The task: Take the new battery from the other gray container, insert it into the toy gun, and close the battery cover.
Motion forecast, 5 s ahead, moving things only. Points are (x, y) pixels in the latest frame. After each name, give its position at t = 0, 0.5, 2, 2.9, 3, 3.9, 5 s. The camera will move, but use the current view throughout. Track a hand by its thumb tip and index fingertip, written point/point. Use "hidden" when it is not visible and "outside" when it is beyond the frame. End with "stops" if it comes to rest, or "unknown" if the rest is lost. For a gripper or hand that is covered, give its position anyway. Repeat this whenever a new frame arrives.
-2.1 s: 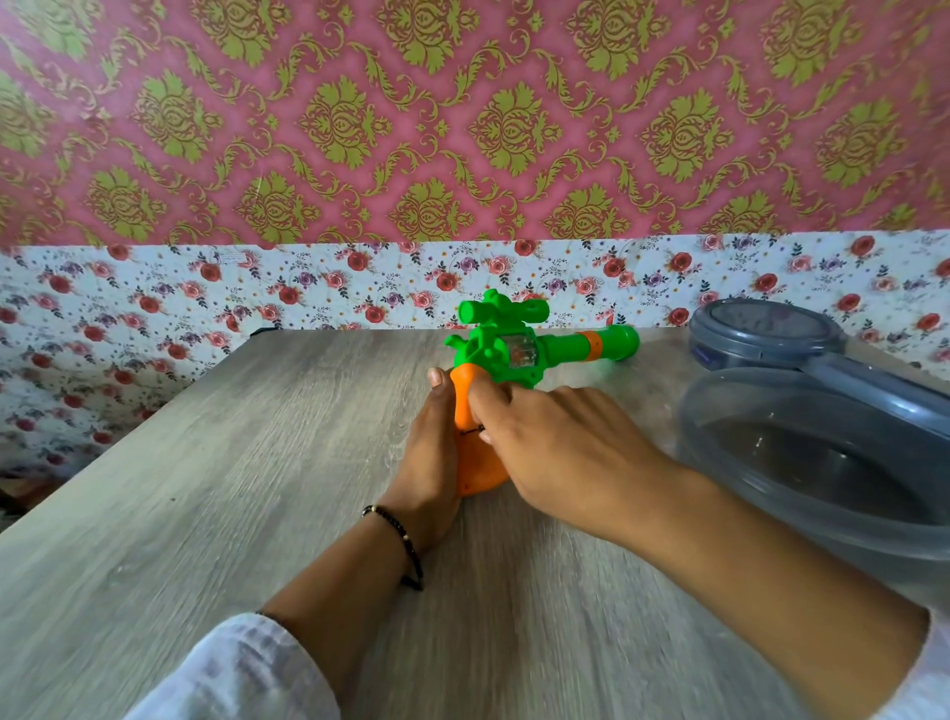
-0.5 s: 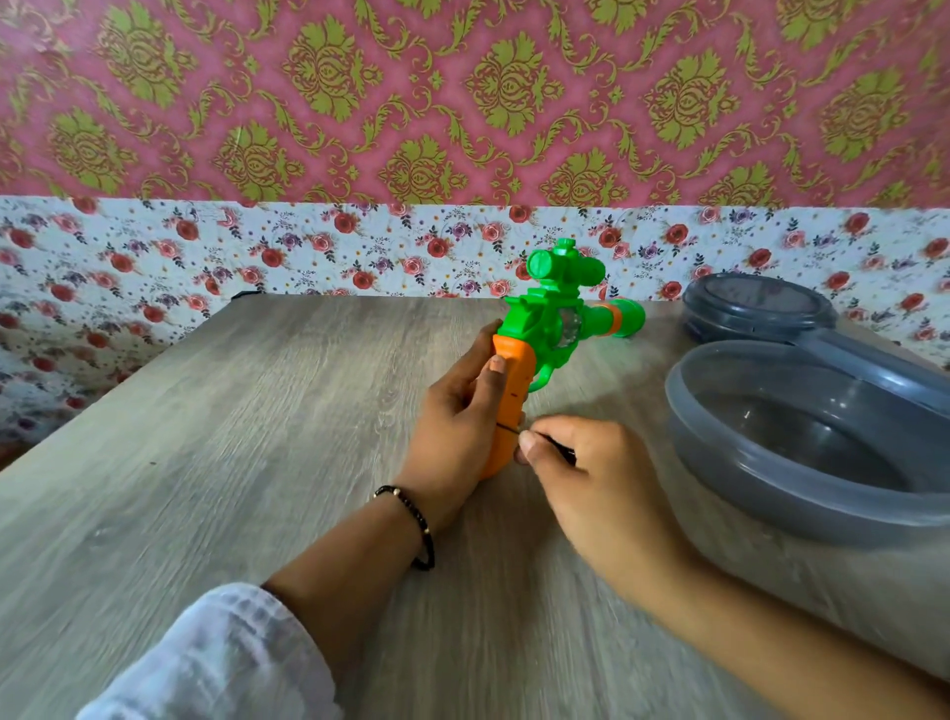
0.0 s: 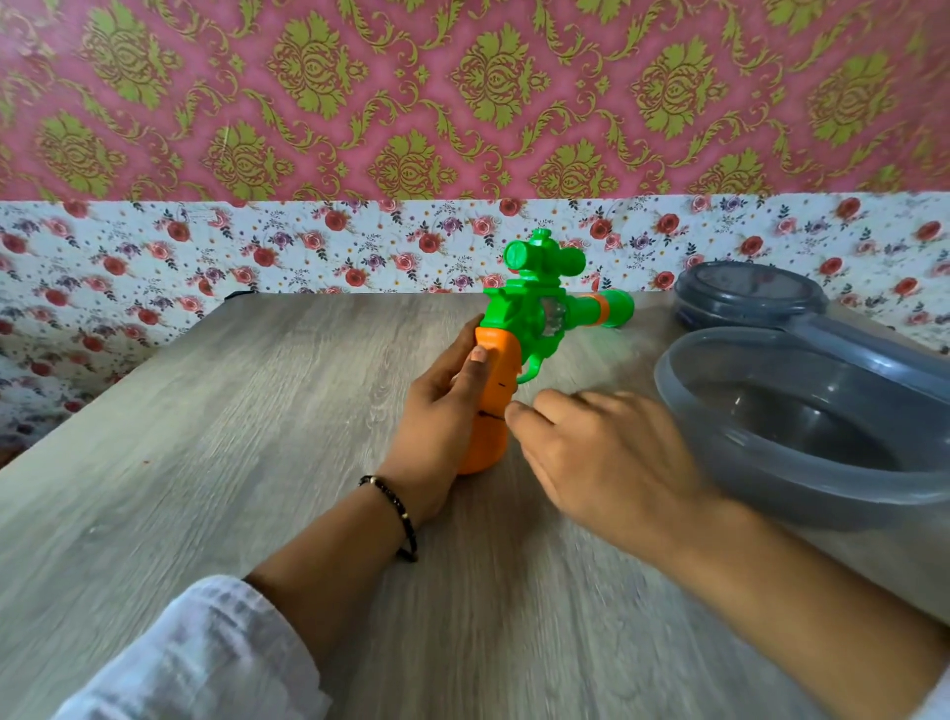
green and orange toy gun: (531, 322) (549, 327) stops
small black screwdriver: (497, 417) (523, 425) (541, 436) (536, 435) (540, 436) (527, 431) (514, 435)
left hand: (491, 346)/(500, 307) (509, 358)/(516, 309) (513, 357)/(524, 318) (511, 358)/(526, 318) (511, 360)/(523, 315) (512, 354)/(525, 311) (506, 360)/(526, 320)
right hand: (535, 450)/(527, 436) (523, 438)/(527, 464) (530, 442)/(525, 437) (526, 441)/(519, 432) (521, 437)/(519, 437) (526, 427)/(547, 452) (545, 447)/(533, 436)

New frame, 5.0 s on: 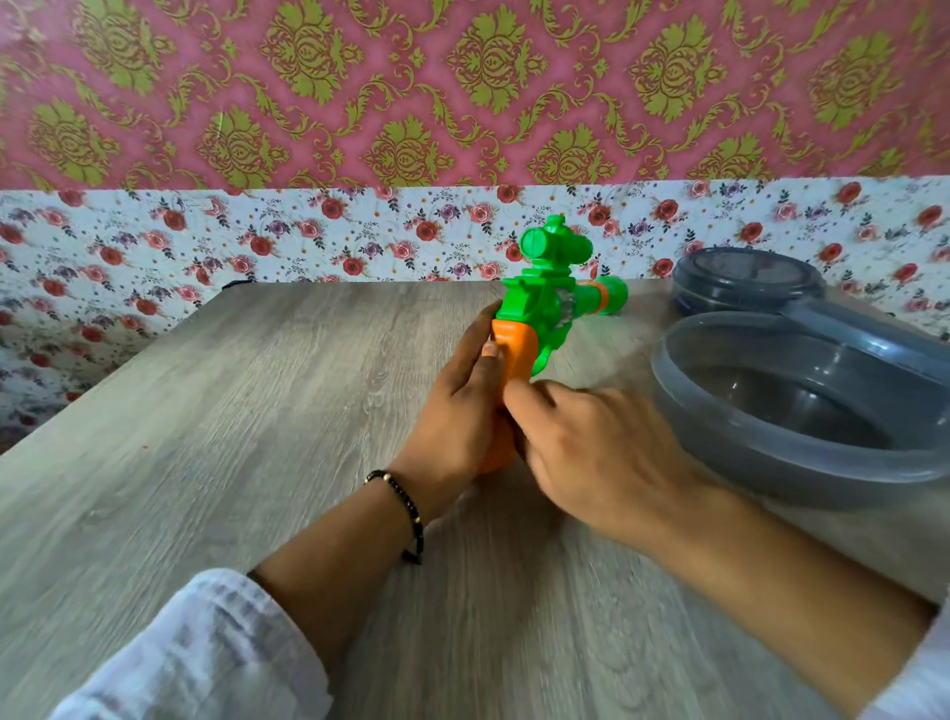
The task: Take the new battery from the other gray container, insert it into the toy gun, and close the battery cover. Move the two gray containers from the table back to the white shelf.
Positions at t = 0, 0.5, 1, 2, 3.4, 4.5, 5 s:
green and orange toy gun: (542, 312) (542, 311) (541, 310) (458, 338) (451, 341) stops
small black screwdriver: (509, 417) (528, 420) (510, 416) (552, 442) (532, 451) (772, 361) hidden
large gray round lid: (873, 337) (873, 337) (873, 337) (873, 337) (873, 337) (873, 337) (910, 337)
left hand: (502, 343)/(521, 303) (500, 341)/(517, 296) (498, 342)/(518, 301) (499, 340)/(512, 296) (461, 369)/(428, 393) (707, 442)/(675, 356) (756, 447)/(718, 356)
right hand: (540, 429)/(528, 418) (523, 421)/(527, 418) (532, 428)/(523, 413) (515, 416)/(532, 419) (480, 451)/(499, 461) (719, 321)/(712, 355) (852, 328)/(889, 287)

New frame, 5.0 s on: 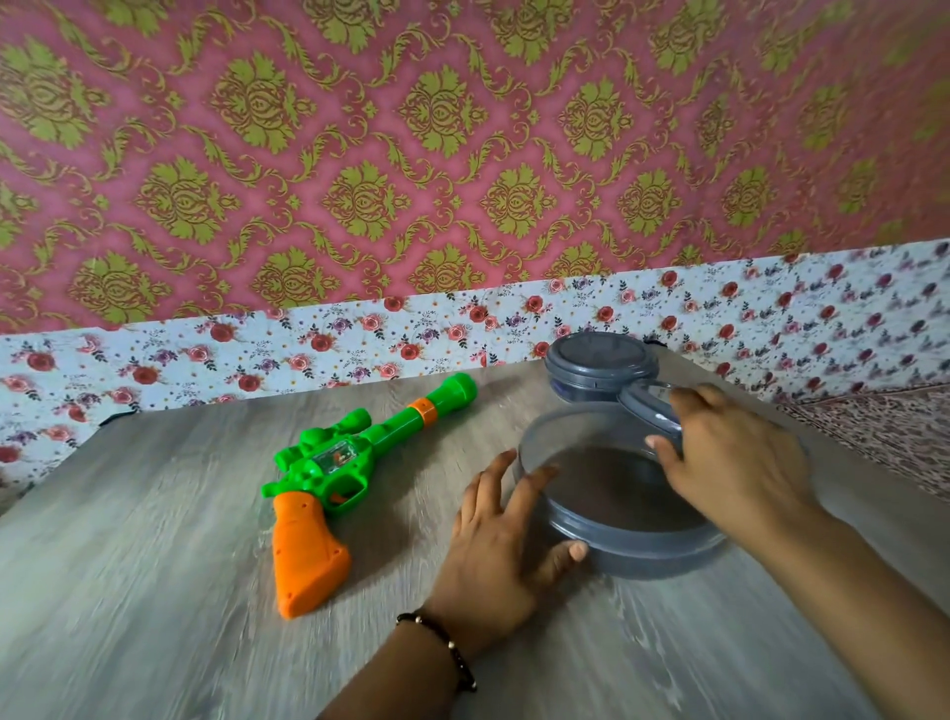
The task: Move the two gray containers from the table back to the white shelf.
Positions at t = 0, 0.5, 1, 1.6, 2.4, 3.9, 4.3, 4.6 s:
large gray container: (623, 493) (609, 496) (606, 496) (618, 511) (626, 511) (632, 514) (624, 516) (615, 505)
large gray round lid: (698, 417) (670, 441) (627, 450) (625, 446) (618, 450) (629, 454) (621, 457) (612, 448)
left hand: (587, 542)/(559, 459) (581, 537)/(534, 444) (584, 541)/(523, 442) (582, 532)/(536, 433) (581, 526)/(586, 474) (545, 486)/(550, 441) (542, 479)/(528, 437) (580, 503)/(527, 431)
right hand: (647, 425)/(669, 388) (617, 489)/(632, 447) (567, 534)/(581, 491) (660, 400)/(660, 409) (658, 410)/(638, 393) (680, 404)/(696, 425) (675, 397)/(687, 416) (677, 408)/(685, 425)

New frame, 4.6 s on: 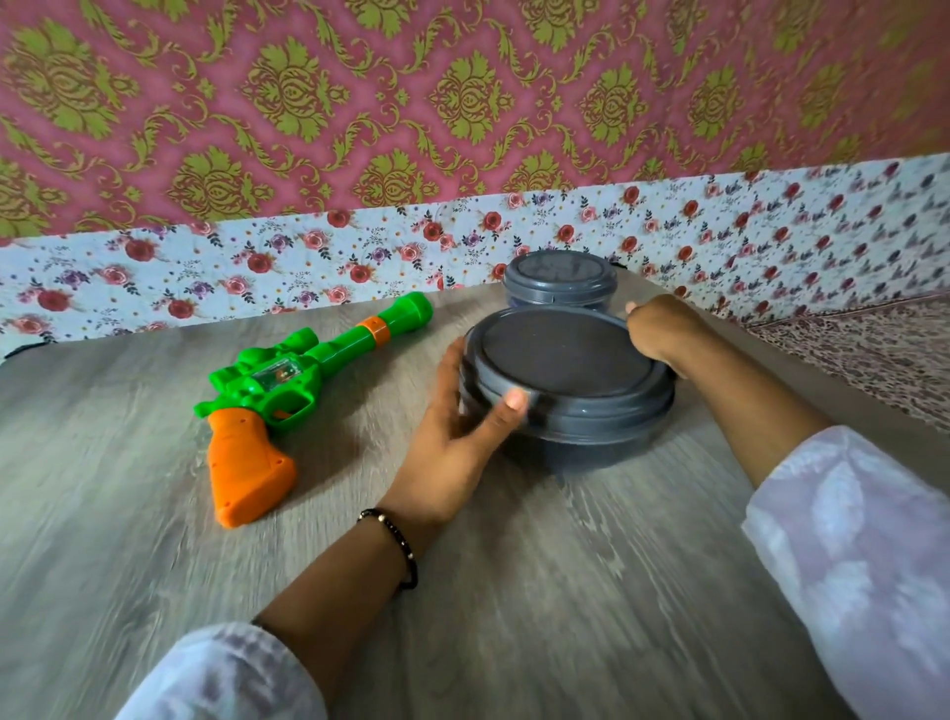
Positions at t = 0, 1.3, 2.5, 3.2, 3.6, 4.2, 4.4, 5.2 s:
large gray container: (568, 411) (520, 421) (481, 406) (429, 359) (304, 439) (55, 344) outside hidden
large gray round lid: (567, 356) (513, 365) (475, 361) (417, 329) (287, 406) (28, 305) outside hidden
small gray lidded container: (560, 281) (560, 281) (562, 276) (558, 277) (518, 330) (406, 309) (343, 322) outside
left hand: (529, 395)/(478, 334) (449, 350)/(420, 328) (412, 373)/(382, 341) (306, 332)/(287, 337) (114, 467)/(122, 414) outside outside unknown
right hand: (632, 315)/(639, 331) (590, 303)/(590, 332) (578, 282)/(580, 308) (605, 302)/(619, 310) (578, 340)/(590, 358) (469, 320)/(490, 333) (410, 324)/(427, 337) unknown

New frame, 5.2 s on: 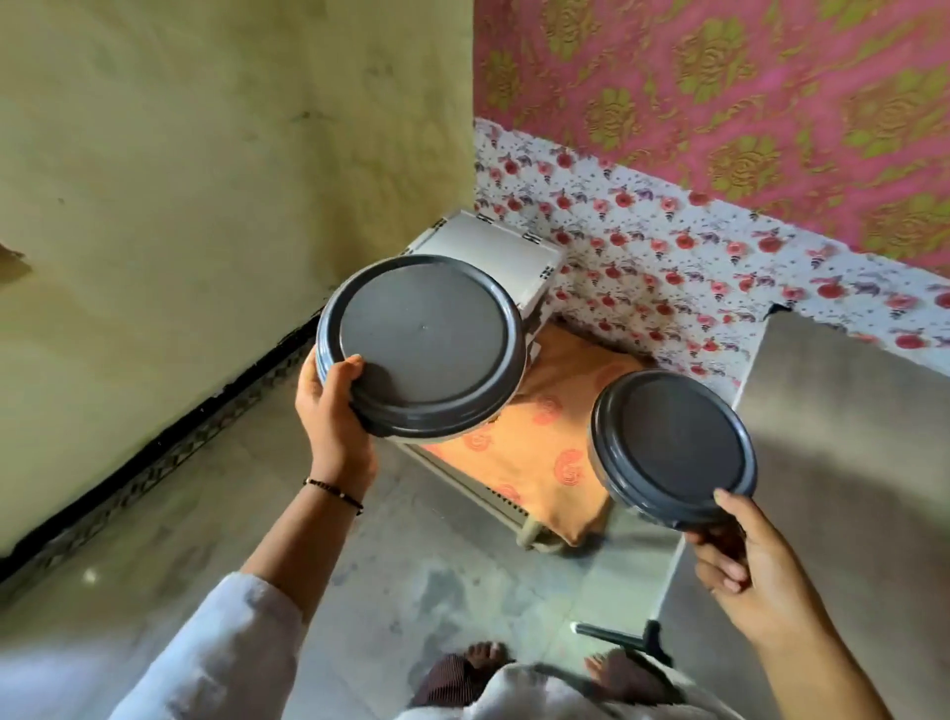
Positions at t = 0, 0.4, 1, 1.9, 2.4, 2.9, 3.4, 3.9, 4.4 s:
small black screwdriver: hidden hidden hidden hidden (378, 335) (427, 418) (477, 394) (485, 369) (402, 292)
large gray container: (423, 365) (358, 311) (362, 231) (324, 234) (328, 288) (387, 363) (439, 360) (447, 345) hidden
large gray round lid: (422, 336) (358, 285) (366, 208) (333, 217) (341, 275) (397, 355) (443, 356) (448, 345) hidden
small gray lidded container: (672, 448) (570, 407) (512, 330) (481, 257) stops
left hand: (359, 363)/(357, 350) (300, 307)/(298, 304) (316, 214)/(320, 209) (291, 213)/(300, 204) (297, 257)/(323, 254) (363, 333)/(375, 327) (423, 319)/(423, 330) (412, 318)/(419, 313) (381, 286)/(385, 261)
right hand: (713, 493)/(706, 517) (594, 438)/(588, 459) (518, 356)/(516, 368) (479, 272)/(465, 284) (388, 310)/(383, 328) (444, 402)/(432, 394) (491, 380)/(482, 371) (499, 367)/(494, 356) (405, 276)/(407, 281)

